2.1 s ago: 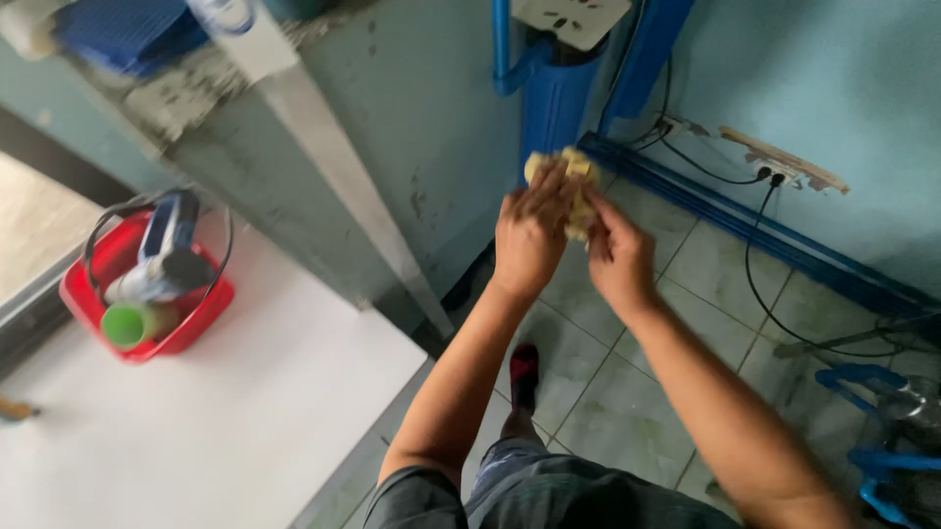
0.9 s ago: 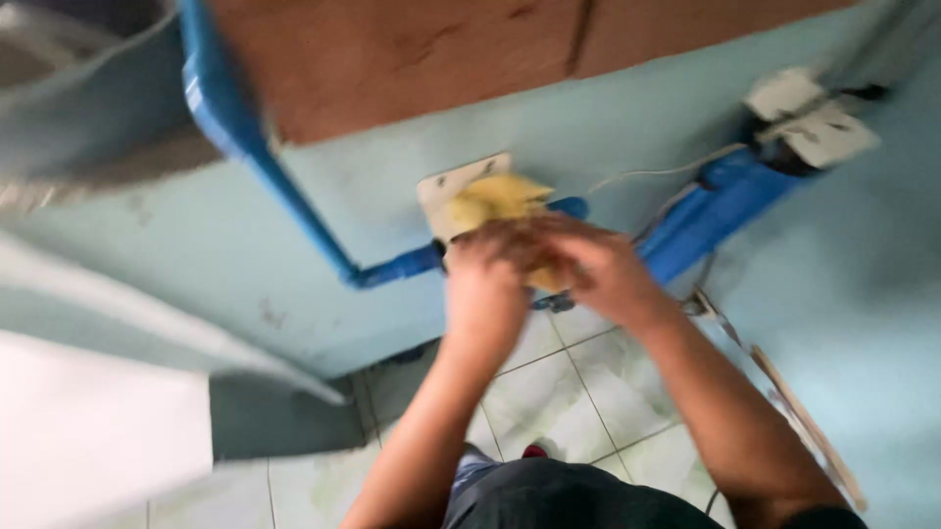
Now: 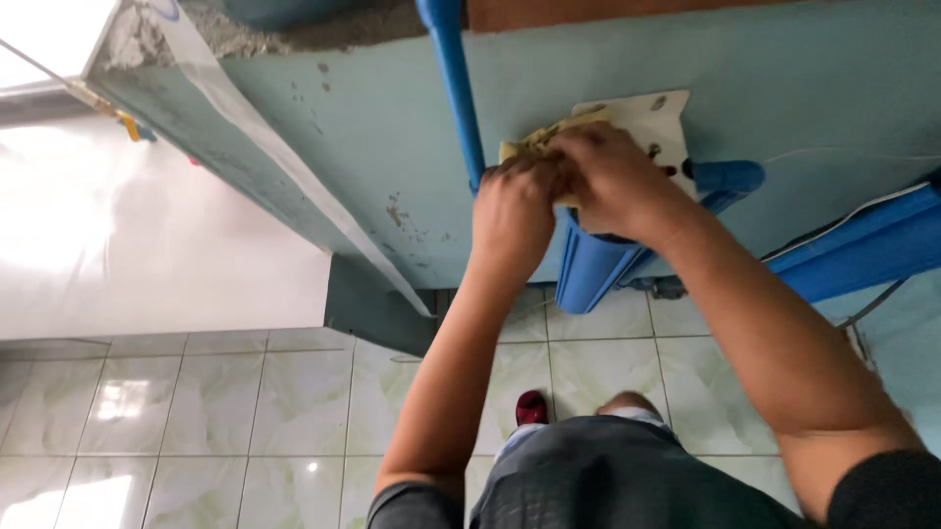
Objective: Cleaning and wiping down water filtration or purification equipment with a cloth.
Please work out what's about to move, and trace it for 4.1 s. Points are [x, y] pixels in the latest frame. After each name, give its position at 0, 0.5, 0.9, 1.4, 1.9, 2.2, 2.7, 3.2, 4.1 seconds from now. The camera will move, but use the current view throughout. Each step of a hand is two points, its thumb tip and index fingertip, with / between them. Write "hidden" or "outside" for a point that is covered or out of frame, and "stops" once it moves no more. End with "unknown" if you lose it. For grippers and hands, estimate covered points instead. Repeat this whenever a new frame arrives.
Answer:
yellow cloth: [550, 147] [634, 136] [641, 151] [694, 146] [672, 161] [611, 153] [647, 160] [653, 165] [628, 105]
left hand: [546, 188]/[573, 178] [656, 186]/[656, 164] [649, 210]/[657, 193] [699, 219]/[712, 191] [678, 232]/[693, 208] [623, 201]/[631, 178] [646, 218]/[655, 205] [645, 211]/[645, 200] [603, 134]/[612, 110]
right hand: [566, 182]/[554, 140] [673, 171]/[663, 141] [657, 190]/[650, 164] [716, 190]/[713, 166] [706, 195]/[693, 181] [628, 185]/[618, 167] [670, 208]/[663, 190] [686, 202]/[683, 186] [644, 114]/[642, 112]

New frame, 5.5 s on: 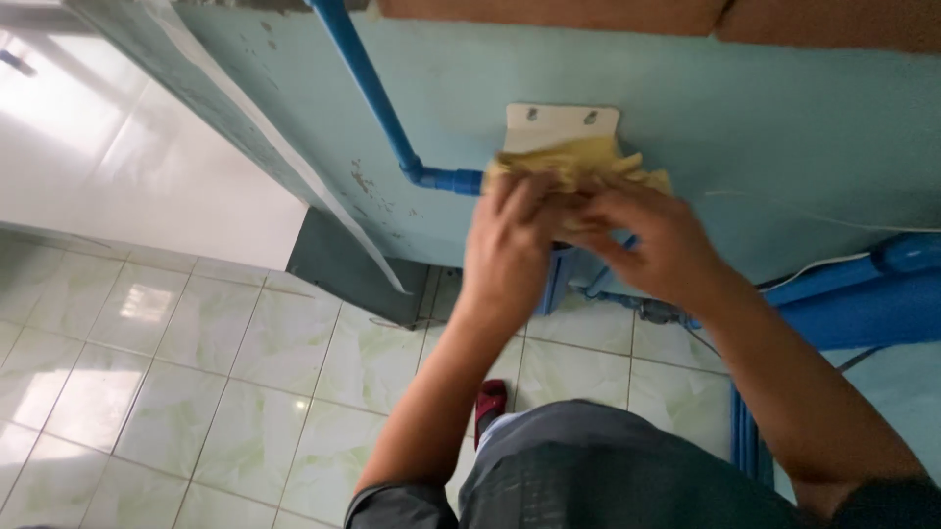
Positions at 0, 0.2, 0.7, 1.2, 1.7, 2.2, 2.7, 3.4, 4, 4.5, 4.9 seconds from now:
yellow cloth: [576, 170] [526, 167] [557, 191] [315, 82] [335, 144] [393, 195] [370, 196] [433, 182] [438, 218] [445, 233] [455, 178]
left hand: [550, 231]/[565, 200] [494, 231]/[504, 215] [536, 266]/[556, 236] [313, 88]/[320, 77] [345, 186]/[339, 148] [430, 248]/[424, 235] [412, 252]/[362, 216] [423, 203]/[415, 186] [416, 197]/[419, 184] [422, 204]/[435, 186] [426, 205]/[440, 183]
right hand: [580, 239]/[587, 218] [516, 229]/[517, 212] [579, 251]/[578, 232] [340, 84]/[326, 68] [352, 177]/[343, 171] [388, 237]/[382, 219] [387, 220]/[378, 195] [384, 203]/[389, 187] [389, 202]/[400, 182] [416, 209]/[408, 186] [414, 213]/[417, 174]

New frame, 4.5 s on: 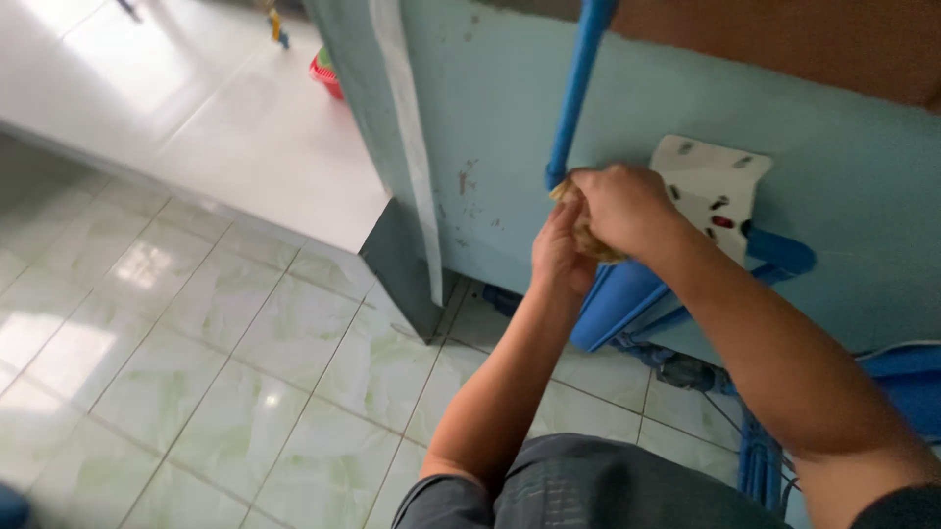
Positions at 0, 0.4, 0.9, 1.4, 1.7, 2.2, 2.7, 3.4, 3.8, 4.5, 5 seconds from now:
yellow cloth: [588, 229] [609, 182] [603, 240] [613, 194] [604, 191] [607, 252] [601, 205] [696, 209] [937, 269] outside outside
left hand: [565, 200]/[578, 188] [558, 204]/[575, 188] [569, 206]/[596, 197] [572, 209]/[588, 191] [570, 211]/[591, 191] [583, 231]/[589, 216] [577, 233]/[590, 213] [672, 254]/[689, 245] [897, 336]/[924, 295] outside outside
right hand: [581, 197]/[576, 176] [579, 201]/[596, 165] [588, 214]/[598, 205] [588, 213]/[595, 185] [591, 207]/[593, 205] [601, 193]/[598, 184] [592, 220]/[591, 193] [722, 244]/[710, 205] outside outside outside

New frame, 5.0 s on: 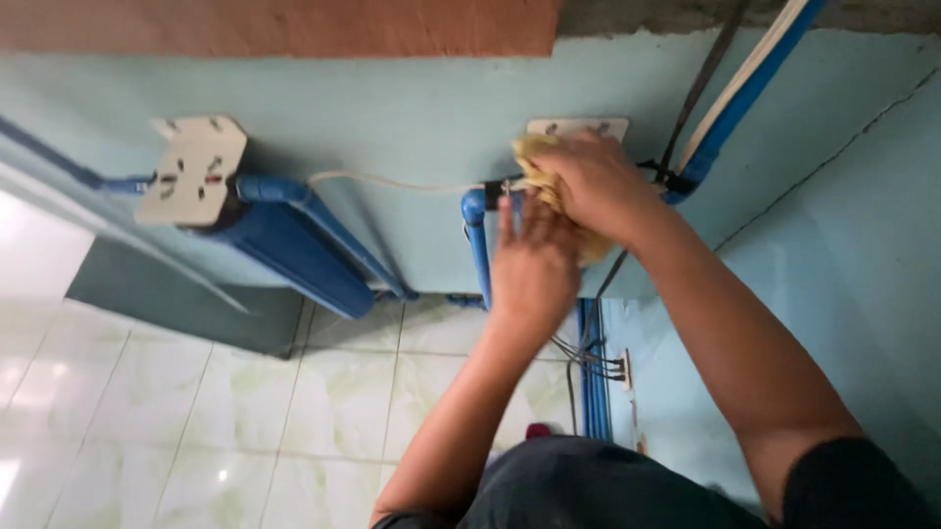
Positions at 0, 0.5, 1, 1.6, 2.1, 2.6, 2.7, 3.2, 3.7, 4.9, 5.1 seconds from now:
yellow cloth: [547, 179] [567, 180] [589, 179] [603, 202] [594, 211] [591, 217] [613, 219] [626, 232] [621, 232] [548, 172] [575, 164]
left hand: [572, 253]/[566, 226] [587, 229]/[588, 203] [605, 248]/[597, 198] [608, 267]/[603, 232] [606, 268]/[605, 236] [605, 250]/[588, 221] [590, 224]/[578, 194] [595, 247]/[606, 224] [583, 250]/[591, 221] [528, 185]/[535, 146] [559, 193]/[564, 144]
right hand: [557, 177]/[535, 158] [573, 167]/[561, 154] [603, 209]/[587, 163] [613, 231]/[600, 192] [613, 214]/[601, 198] [621, 230]/[627, 170] [626, 229]/[640, 165] [644, 240]/[630, 214] [626, 241]/[613, 227] [553, 184]/[545, 170] [581, 189]/[566, 163]

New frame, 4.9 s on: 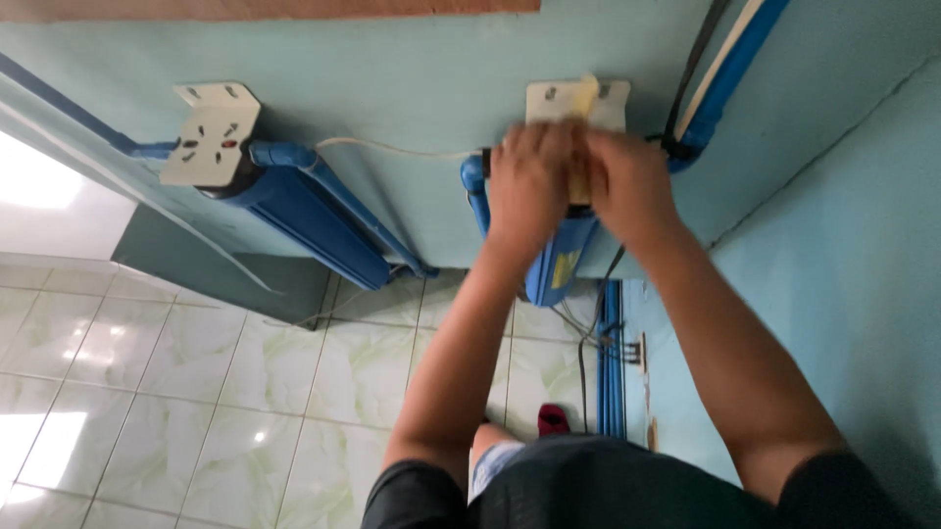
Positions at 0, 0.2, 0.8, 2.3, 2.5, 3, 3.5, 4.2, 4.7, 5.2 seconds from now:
yellow cloth: [581, 147] [608, 138] [582, 132] [615, 122] [621, 179] [408, 214] [187, 127] [182, 116] [165, 160] [122, 134]
left hand: [560, 160]/[568, 120] [590, 167]/[597, 116] [610, 130]/[618, 86] [616, 140]/[627, 105] [599, 193]/[627, 160] [370, 228]/[377, 208] [213, 192]/[212, 173] [207, 151]/[204, 129] [169, 159]/[183, 147] [104, 101]/[90, 76]
right hand: [586, 161]/[578, 146] [613, 164]/[599, 136] [623, 155]/[628, 124] [628, 141]/[642, 124] [645, 173]/[655, 160] [430, 210]/[436, 199] [201, 161]/[184, 116] [156, 114]/[165, 92] [135, 158]/[128, 120] [128, 135]/[88, 90]

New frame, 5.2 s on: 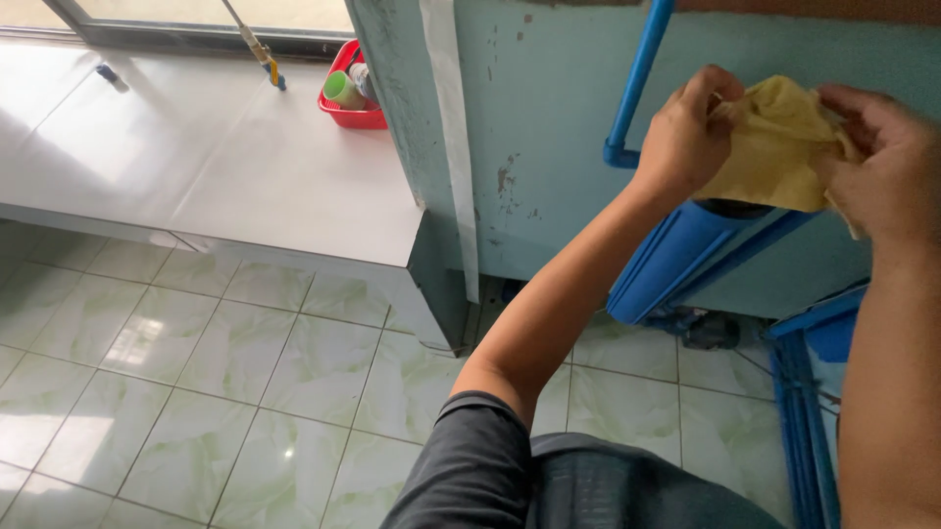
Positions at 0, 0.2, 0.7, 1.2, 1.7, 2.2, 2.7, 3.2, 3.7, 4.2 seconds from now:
yellow cloth: [773, 147] [746, 138] [720, 139] [714, 127] [719, 114] [704, 114] [724, 111] [735, 115] [734, 129] [767, 158]
left hand: [732, 112]/[733, 85] [708, 138]/[731, 98] [709, 187]/[703, 187] [698, 162]/[703, 167] [720, 160]/[708, 159] [730, 136]/[715, 124] [752, 150]/[735, 108] [746, 154]/[732, 120] [747, 152]/[734, 127] [766, 196]/[778, 177]
right hand: [814, 148]/[822, 98] [758, 155]/[784, 131] [747, 173]/[746, 158] [736, 159]/[733, 149] [746, 156]/[754, 153] [727, 139]/[734, 128] [752, 142]/[745, 133] [740, 130]/[734, 125] [758, 157]/[745, 150] [830, 201]/[812, 183]

